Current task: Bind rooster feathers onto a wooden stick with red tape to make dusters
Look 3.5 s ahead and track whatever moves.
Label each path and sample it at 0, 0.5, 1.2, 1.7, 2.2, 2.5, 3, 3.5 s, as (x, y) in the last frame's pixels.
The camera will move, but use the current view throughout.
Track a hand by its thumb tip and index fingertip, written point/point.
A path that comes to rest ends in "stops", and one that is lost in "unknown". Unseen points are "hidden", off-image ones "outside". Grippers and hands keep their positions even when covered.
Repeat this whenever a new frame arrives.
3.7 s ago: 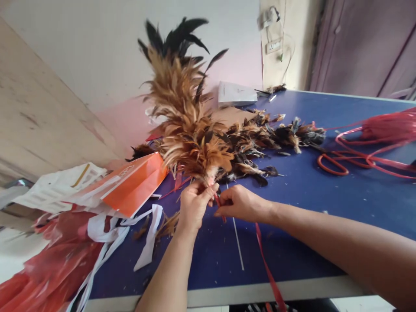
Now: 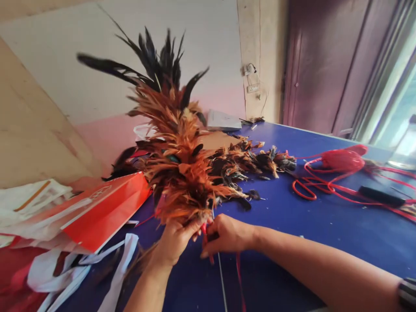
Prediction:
brown and black feather duster: (177, 147) (221, 137) (218, 154) (225, 152) (220, 146) (226, 145) (210, 150) (233, 142)
left hand: (205, 217)/(207, 218) (214, 220)/(207, 215) (209, 219)/(212, 224) (208, 220)/(215, 225) (212, 221)/(215, 228) (217, 220)/(215, 223) stops
right hand: (200, 257)/(209, 251) (205, 213)/(211, 219) (204, 209)/(210, 216) stops

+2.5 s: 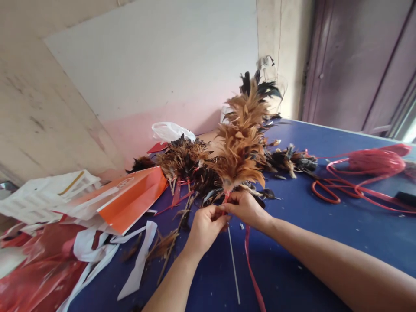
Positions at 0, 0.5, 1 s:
brown and black feather duster: (242, 141) (226, 146) (250, 138)

